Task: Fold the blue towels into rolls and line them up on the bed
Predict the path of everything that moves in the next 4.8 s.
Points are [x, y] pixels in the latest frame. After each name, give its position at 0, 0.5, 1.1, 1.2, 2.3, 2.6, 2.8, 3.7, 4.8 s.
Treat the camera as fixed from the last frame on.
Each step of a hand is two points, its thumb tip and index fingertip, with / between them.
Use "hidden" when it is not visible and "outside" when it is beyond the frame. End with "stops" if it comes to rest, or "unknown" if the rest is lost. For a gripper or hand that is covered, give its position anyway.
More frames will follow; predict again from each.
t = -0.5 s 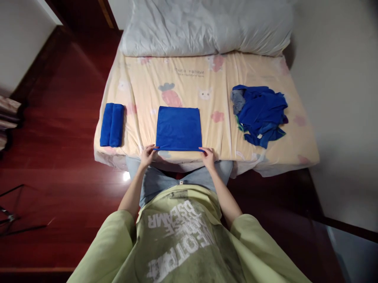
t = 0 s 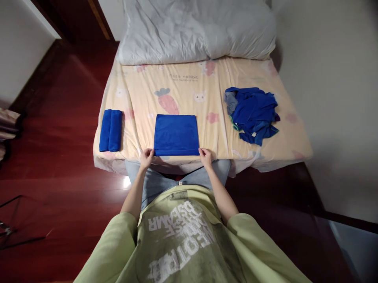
left hand: [154, 149]/[154, 151] [154, 148]/[153, 149] [154, 149]/[153, 151] [154, 148]/[153, 150] [154, 150]/[155, 151] [155, 153]/[159, 152] [157, 157]/[159, 152] [154, 155]/[158, 152] [154, 151]/[154, 151]
right hand: [200, 148]/[200, 154] [199, 148]/[198, 152] [199, 148]/[199, 152] [199, 148]/[199, 152] [199, 153]/[194, 152] [199, 157]/[194, 152] [199, 156]/[195, 151] [200, 155]/[194, 151] [198, 151]/[199, 155]

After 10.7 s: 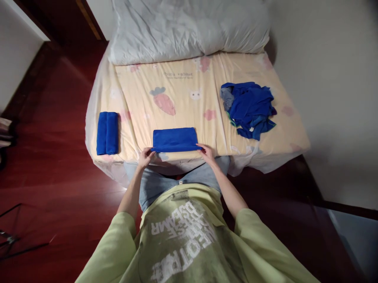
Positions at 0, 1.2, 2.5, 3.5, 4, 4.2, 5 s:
left hand: [155, 150]/[154, 149] [153, 147]/[152, 146] [155, 149]/[156, 145] [152, 150]/[152, 151] [155, 151]/[158, 146] [157, 154]/[157, 145] [153, 144]/[155, 140]
right hand: [198, 150]/[196, 147] [198, 146]/[201, 152] [197, 148]/[192, 145] [196, 145]/[198, 148] [197, 149]/[192, 144] [196, 150]/[192, 143] [196, 142]/[194, 138]

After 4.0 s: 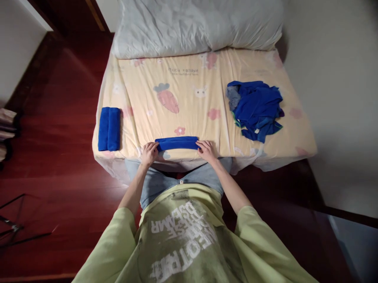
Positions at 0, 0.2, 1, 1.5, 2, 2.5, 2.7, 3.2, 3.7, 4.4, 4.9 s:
blue towel: [177, 143] [177, 143] [178, 141] [179, 144] [175, 141] [126, 133] [126, 134] [124, 135] [123, 136] [121, 130] [121, 130]
left hand: [157, 150]/[160, 144] [158, 153]/[159, 143] [155, 142]/[157, 137] [161, 148]/[161, 142] [154, 151]/[156, 148] [125, 154]/[128, 150] [126, 155]/[128, 151] [129, 156]/[127, 149] [129, 153]/[126, 148] [148, 174]/[150, 173] [147, 176]/[150, 174]
right hand: [199, 149]/[194, 144] [198, 150]/[194, 143] [198, 141]/[197, 138] [197, 148]/[196, 145] [194, 136]/[190, 134] [127, 112]/[124, 115] [125, 115]/[121, 119] [119, 125]/[120, 114] [111, 121]/[113, 111] [231, 160]/[228, 159] [244, 112]/[242, 110]

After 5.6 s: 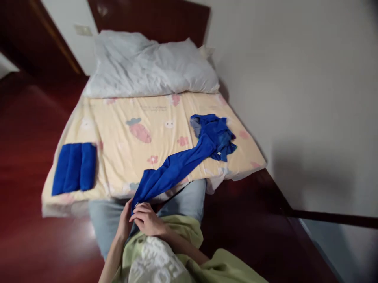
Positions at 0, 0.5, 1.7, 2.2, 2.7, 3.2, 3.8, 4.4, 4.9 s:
blue towel: [172, 169] [167, 179] [119, 227] [97, 240] [80, 252] [102, 214] [132, 192] [156, 169] [156, 160]
left hand: [130, 204]/[134, 201] [137, 197]/[136, 195] unknown
right hand: [136, 217]/[132, 222] [136, 241]/[135, 248] [145, 209]/[144, 207] [139, 194]/[132, 195] [177, 174]/[173, 175] [203, 159]/[203, 157] [235, 154]/[234, 152] [211, 141]/[210, 140] [194, 138]/[195, 139]

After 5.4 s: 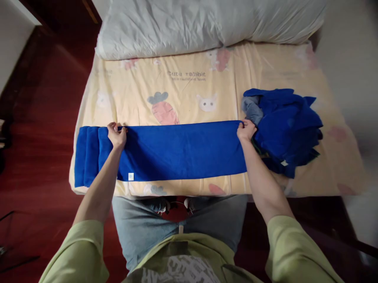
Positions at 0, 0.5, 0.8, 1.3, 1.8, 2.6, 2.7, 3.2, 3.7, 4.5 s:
left hand: [122, 127]/[114, 123] [179, 145]/[178, 134] [165, 138]/[161, 127] [141, 130]/[130, 123] [179, 147]/[175, 135] [144, 162]/[134, 152] [140, 163]/[129, 154] [134, 166]/[123, 157] [167, 214]/[166, 199] [189, 196]/[189, 181]
right hand: [240, 123]/[240, 120] [180, 141]/[181, 131] [189, 135]/[193, 125] [230, 127]/[240, 121] [189, 143]/[191, 131] [223, 152]/[228, 142] [230, 153]/[236, 144] [245, 158]/[251, 150] [219, 146]/[222, 133] [172, 129]/[173, 124]

